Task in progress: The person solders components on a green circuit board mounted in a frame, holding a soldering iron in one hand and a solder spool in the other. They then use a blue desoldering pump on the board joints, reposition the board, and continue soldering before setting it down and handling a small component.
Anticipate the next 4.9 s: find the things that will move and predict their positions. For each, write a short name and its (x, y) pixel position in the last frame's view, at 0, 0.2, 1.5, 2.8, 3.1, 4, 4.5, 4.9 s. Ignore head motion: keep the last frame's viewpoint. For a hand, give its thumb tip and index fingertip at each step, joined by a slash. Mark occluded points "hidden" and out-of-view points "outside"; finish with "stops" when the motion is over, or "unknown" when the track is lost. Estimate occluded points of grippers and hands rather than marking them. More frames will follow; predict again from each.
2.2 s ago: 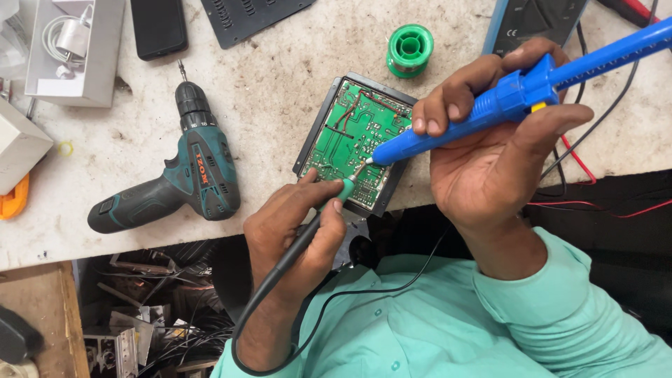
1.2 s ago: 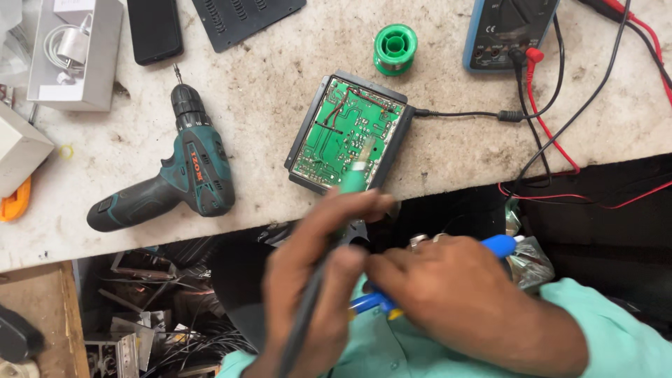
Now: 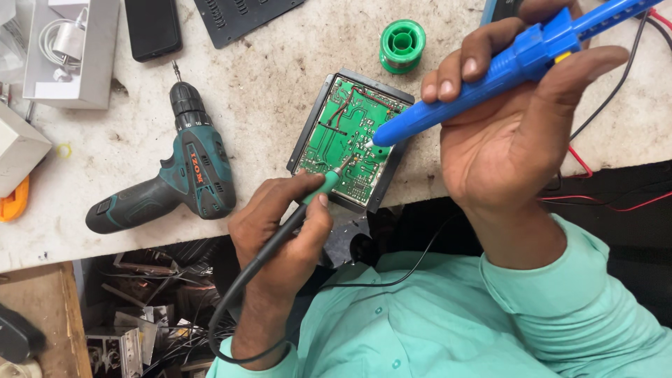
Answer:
soldering iron with green grip: (304, 207) (309, 210) (312, 211) (209, 225) (335, 238) (299, 198) (291, 186) (294, 190)
blue desoldering pump: (530, 55) (513, 60) (495, 67) (411, 284) (390, 298) (613, 94) (587, 74) (526, 75)
left hand: (320, 198)/(317, 177) (324, 202)/(320, 180) (327, 202)/(323, 180) (190, 332)/(246, 230) (316, 277)/(341, 210) (315, 186)/(312, 173) (308, 178)/(312, 164) (310, 179)/(312, 166)
right hand: (495, 150)/(498, 96) (482, 152)/(485, 99) (456, 160)/(458, 112) (424, 284)/(409, 258) (387, 309)/(365, 279) outside/(594, 91) (624, 117)/(554, 90) (548, 128)/(504, 93)

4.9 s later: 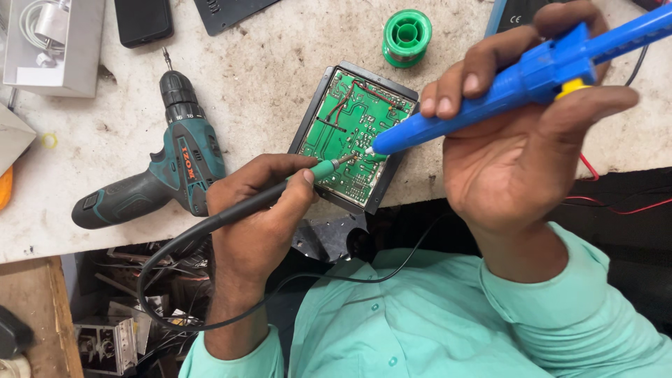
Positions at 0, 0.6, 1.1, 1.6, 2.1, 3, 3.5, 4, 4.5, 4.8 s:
soldering iron with green grip: (291, 186) (293, 186) (147, 198) (334, 238) (299, 193) (312, 196) (311, 197) (315, 198) (276, 199) (221, 210)
blue desoldering pump: (541, 73) (508, 104) (499, 207) (395, 301) (670, 82) (546, 58) (529, 62) (513, 111) (652, 113) (424, 273)
left hand: (307, 175)/(309, 162) (309, 177)/(312, 163) (140, 246)/(167, 178) (305, 328)/(359, 226) (317, 181)/(315, 164) (324, 186)/(323, 165) (325, 186)/(323, 167) (328, 185)/(327, 165) (286, 195)/(282, 161) (200, 327)/(257, 217)
right hand: (563, 131)/(515, 91) (480, 170)/(464, 119) (455, 236)/(473, 193) (388, 304)/(380, 280) outside/(603, 105) (617, 98)/(540, 60) (589, 108)/(527, 53) (534, 159)/(513, 80) (624, 130)/(582, 76) (419, 271)/(413, 247)

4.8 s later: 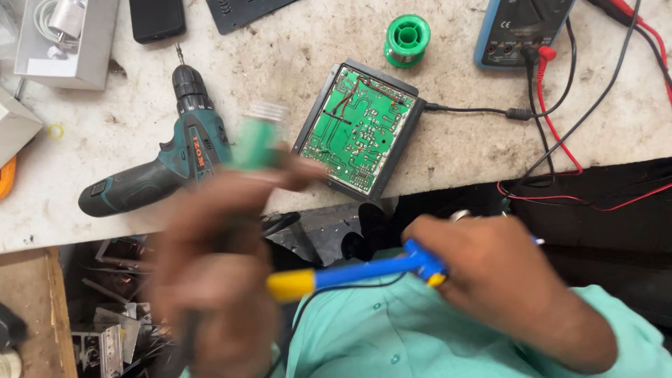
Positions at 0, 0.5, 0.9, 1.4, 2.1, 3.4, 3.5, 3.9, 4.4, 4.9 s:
soldering iron with green grip: (247, 178) (31, 262) (296, 172) (271, 142) (293, 235) (284, 200) (281, 198) (279, 196) (276, 194) (283, 196)
blue desoldering pump: (422, 262) (455, 221) (486, 36) outside (433, 1) stops
green circuit board in dark frame: (357, 130) (357, 130) (362, 128) (349, 140) (343, 142) (349, 138) stops
left hand: (230, 279)/(275, 192) (248, 263)/(273, 211) (374, 203)/(317, 144) (312, 206)/(303, 128) (281, 250)/(283, 200) (300, 189)/(294, 174) (297, 188)/(292, 173) (292, 185)/(290, 172) (289, 182)/(289, 173) (295, 184)/(293, 173)
right hand: (417, 264)/(411, 240) (430, 240)/(446, 194) (461, 64)/outside (430, 3)/outside (365, 201)/(378, 86) (356, 223)/(407, 103) stops

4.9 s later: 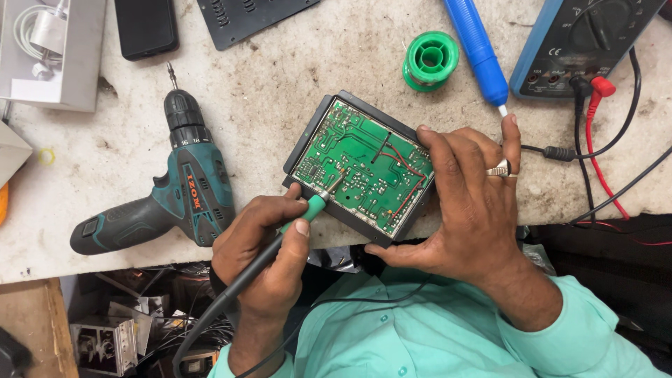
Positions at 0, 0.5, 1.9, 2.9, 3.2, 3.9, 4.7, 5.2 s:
soldering iron with green grip: (288, 231) (285, 231) (321, 254) (336, 248) (338, 255) (304, 254) (293, 238) (293, 242)
left hand: (300, 218)/(298, 205) (297, 217)/(295, 207) (331, 252)/(329, 221) (351, 239)/(346, 223) (347, 241)/(345, 226) (327, 240)/(316, 220) (312, 227)/(310, 214) (310, 228)/(309, 216)
right hand: (365, 253)/(428, 133) (365, 253)/(428, 132) (359, 258)/(429, 146) (359, 248)/(425, 151) stops

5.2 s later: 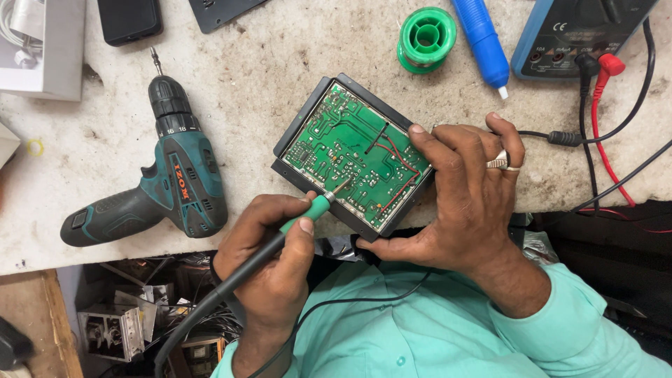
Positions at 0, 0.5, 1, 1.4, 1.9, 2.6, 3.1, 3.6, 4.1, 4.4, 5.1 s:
soldering iron with green grip: (287, 232) (292, 234) (313, 244) (287, 223) (287, 227) (282, 223) (282, 224) (278, 219) (311, 257) (333, 262) (353, 256)
left hand: (304, 217)/(303, 205) (311, 221)/(305, 208) (325, 227)/(317, 210) (301, 213)/(303, 200) (306, 212)/(303, 204) (297, 212)/(300, 199) (298, 211)/(298, 201) (297, 212)/(300, 198) (328, 247)/(323, 222) (347, 252)/(348, 225) (372, 245)/(366, 235)

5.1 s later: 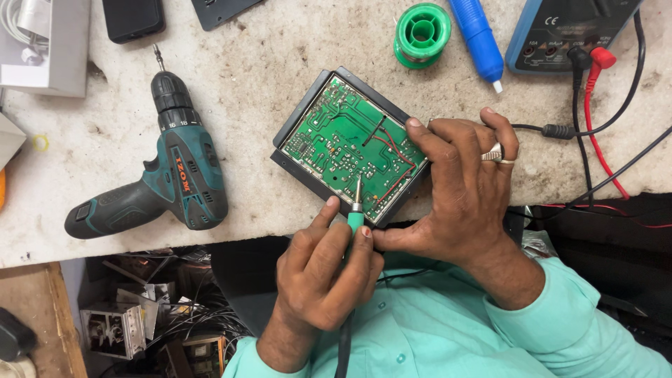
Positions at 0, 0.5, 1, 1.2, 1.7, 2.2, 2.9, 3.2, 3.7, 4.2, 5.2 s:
soldering iron with green grip: (352, 250) (349, 250) (317, 241) (272, 216) (262, 136) (177, 120) (181, 120) (187, 113) (186, 117) (298, 82) outside
green circuit board in dark frame: (351, 148) (351, 149) (349, 149) (349, 151) (321, 170) (271, 156) (274, 156) (276, 156) (276, 157) (348, 135) (346, 160)
small blue and silver switch component: hidden hidden hidden hidden hidden (285, 163) (362, 102) (383, 87) stops
small blue and silver switch component: hidden hidden hidden hidden hidden hidden (295, 179) (295, 170) (379, 116) (396, 115) (396, 115)
left hand: (370, 239)/(364, 228) (363, 239)/(362, 224) (341, 231)/(319, 210) (329, 229)/(296, 188) (353, 257)/(284, 113) (288, 254)/(186, 79) (296, 250)/(188, 90) (299, 251)/(195, 88) (300, 246)/(202, 89) (383, 209)/(330, 36) (536, 271)/(653, 212)
right hand: (356, 227)/(416, 123) (359, 226)/(415, 122) (357, 230)/(415, 124) (363, 230)/(417, 125) (353, 252)/(386, 84) (300, 177)/(296, 151) (372, 116)/(378, 92) (313, 182)/(309, 156) (393, 130)/(390, 117) (476, 169)/(482, 136) outside

